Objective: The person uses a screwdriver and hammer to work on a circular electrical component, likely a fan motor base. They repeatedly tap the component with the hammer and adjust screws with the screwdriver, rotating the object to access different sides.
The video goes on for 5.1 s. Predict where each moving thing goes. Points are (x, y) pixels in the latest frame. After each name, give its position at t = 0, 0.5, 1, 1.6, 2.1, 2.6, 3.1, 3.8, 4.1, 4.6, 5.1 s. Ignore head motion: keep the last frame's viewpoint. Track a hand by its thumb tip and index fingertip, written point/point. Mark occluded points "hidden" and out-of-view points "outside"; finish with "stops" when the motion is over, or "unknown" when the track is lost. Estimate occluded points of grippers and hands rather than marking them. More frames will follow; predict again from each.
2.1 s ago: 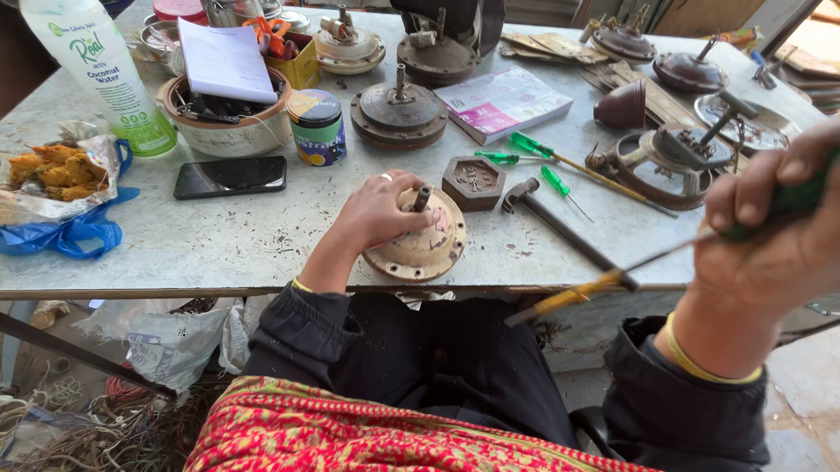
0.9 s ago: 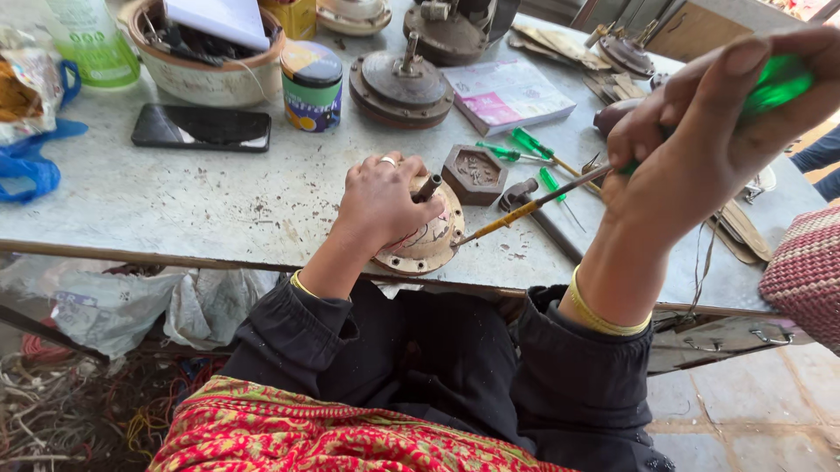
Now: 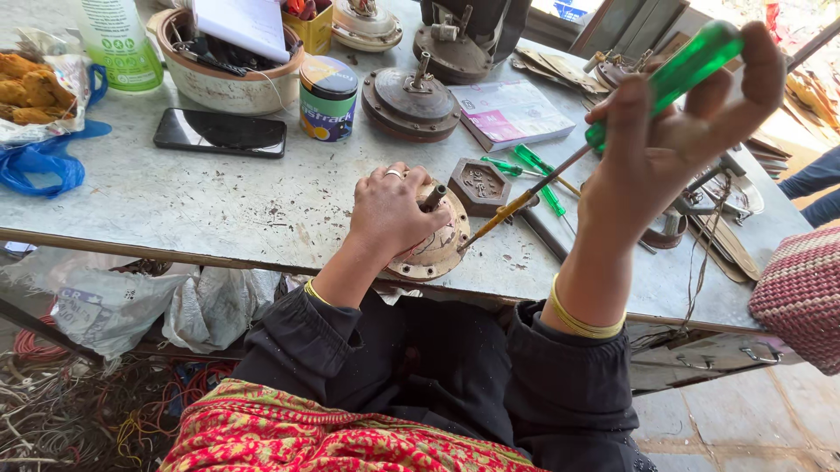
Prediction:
long green-handled screwdriver with yellow-sleeved shaft: (577, 156) (575, 152) (593, 173) (586, 178) (518, 269) (511, 264) (511, 265) (512, 272) stops
left hand: (447, 214)/(422, 184) (445, 212)/(419, 182) (442, 211)/(418, 180) (440, 212)/(414, 183) (432, 204)/(403, 176) (435, 208)/(407, 179) stops
right hand: (645, 80)/(761, 51) (647, 77)/(719, 29) (643, 98)/(721, 64) (611, 141)/(650, 78) (465, 250)/(476, 239) (459, 249)/(465, 233) stops

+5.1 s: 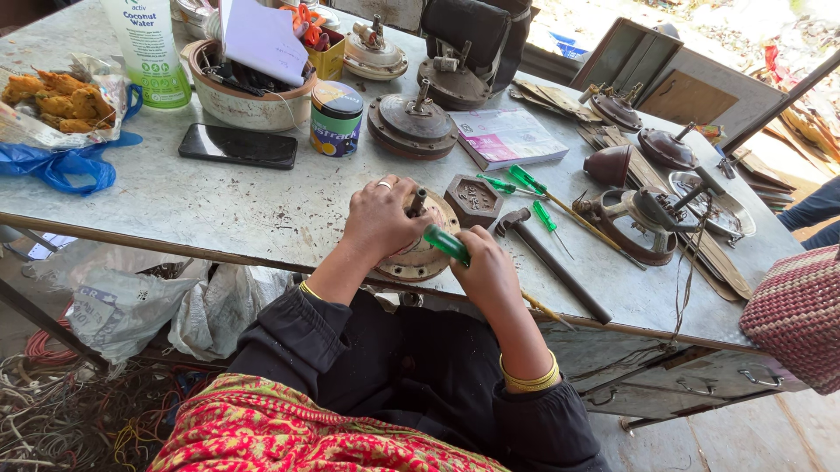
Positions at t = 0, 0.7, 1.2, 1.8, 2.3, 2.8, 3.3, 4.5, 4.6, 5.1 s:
long green-handled screwdriver with yellow-sleeved shaft: (495, 274) (496, 275) (502, 274) (709, 259) (700, 256) (707, 289) (752, 342) (703, 301) (699, 297) (606, 216)
left hand: (431, 216)/(408, 187) (433, 215)/(409, 183) (431, 217)/(406, 184) (428, 220)/(411, 190) (420, 225)/(412, 193) (430, 211)/(414, 193) (429, 202)/(422, 187) (441, 216)/(441, 195) stops
right hand: (450, 255)/(457, 238) (448, 254)/(457, 237) (469, 252)/(475, 233) (682, 230)/(695, 228) (680, 236)/(694, 234) (681, 259)/(697, 269) (745, 290)/(753, 299) unknown

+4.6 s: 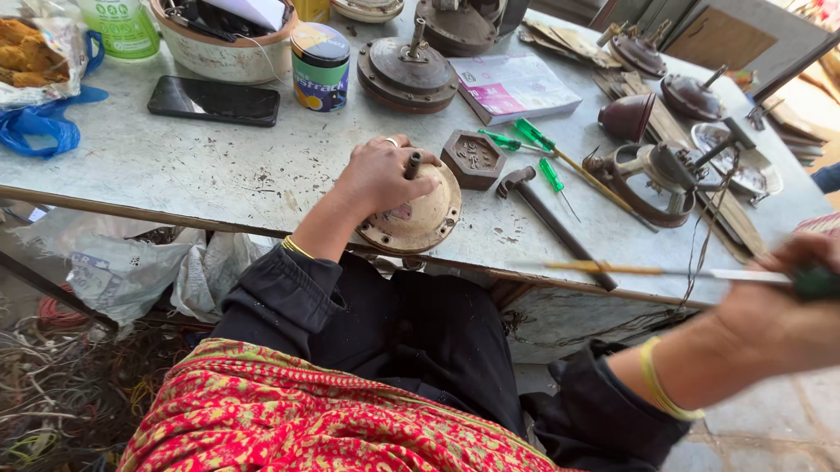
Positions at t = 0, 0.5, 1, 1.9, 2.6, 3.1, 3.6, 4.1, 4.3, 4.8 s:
long green-handled screwdriver with yellow-sleeved shaft: (719, 274) (618, 186) (571, 172) (551, 116) (563, 136) (569, 129) (580, 158) (558, 128) (549, 125) (650, 190)
right hand: outside (779, 142)/(722, 167) (699, 97)/(669, 104) (641, 7)/(617, 11) (755, 31)/(740, 1) (732, 18)/outside (778, 63)/outside outside (692, 39)/outside (617, 151)/(620, 145)

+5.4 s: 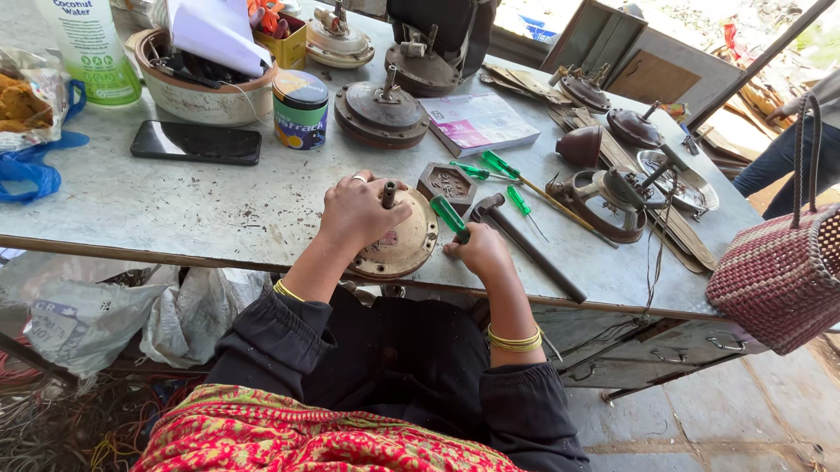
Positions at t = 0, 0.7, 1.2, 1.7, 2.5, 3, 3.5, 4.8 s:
long green-handled screwdriver with yellow-sleeved shaft: (490, 262) (555, 202) (560, 201) (554, 194) (526, 154) (531, 148) (543, 160) (565, 220)
right hand: (446, 248)/(463, 245) (524, 161)/(531, 160) (637, 164)/(632, 143) (631, 166)/(620, 147) (554, 127)/(642, 72) (568, 126)/(634, 101) (598, 136)/(633, 101) (599, 243)/(630, 240)

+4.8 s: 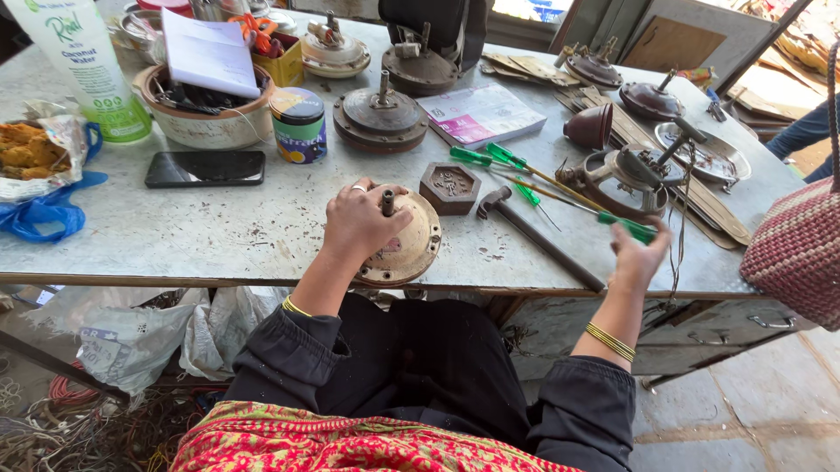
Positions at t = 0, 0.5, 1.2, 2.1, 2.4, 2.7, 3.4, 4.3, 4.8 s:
long green-handled screwdriver with yellow-sleeved shaft: (576, 206) (534, 209) stops
left hand: (409, 215)/(402, 192) (410, 213)/(401, 192) (409, 213)/(400, 194) (407, 213)/(399, 193) (405, 212)/(398, 191) (405, 213)/(398, 188) (402, 213)/(396, 191) (422, 227)/(397, 179) (434, 219)/(414, 196)
right hand: (613, 226)/(648, 220) (453, 239)/(459, 232) (432, 239)/(440, 234) (430, 239)/(434, 228) (432, 237)/(434, 230) (491, 198)/(493, 193) (653, 180)/(657, 173) (437, 261)/(438, 242) (564, 281)/(582, 260)

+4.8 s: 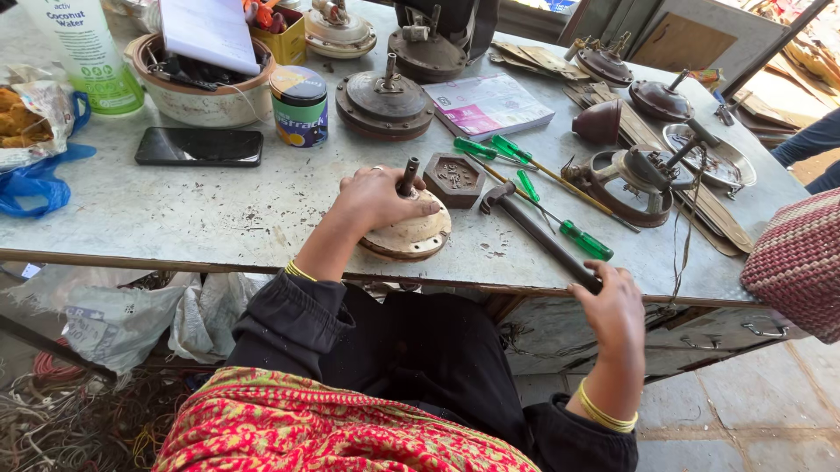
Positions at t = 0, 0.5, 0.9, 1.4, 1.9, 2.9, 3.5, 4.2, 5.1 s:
long green-handled screwdriver with yellow-sleeved shaft: (539, 207) (539, 207) (556, 199) (666, 230) (658, 279) (577, 179) (553, 148) (559, 153) (539, 150)
left hand: (439, 215)/(419, 189) (432, 218)/(419, 179) (415, 205)/(407, 178) (422, 211)/(397, 177) (420, 208)/(406, 179) stops
right hand: (567, 283)/(586, 263) (588, 249)/(603, 235) (602, 236)/(613, 229) (766, 262)/(768, 250) (823, 290)/(761, 273) (725, 124)/(686, 99) (635, 61)/(689, 7) (651, 59)/(673, 30) (615, 91)/(724, 44)

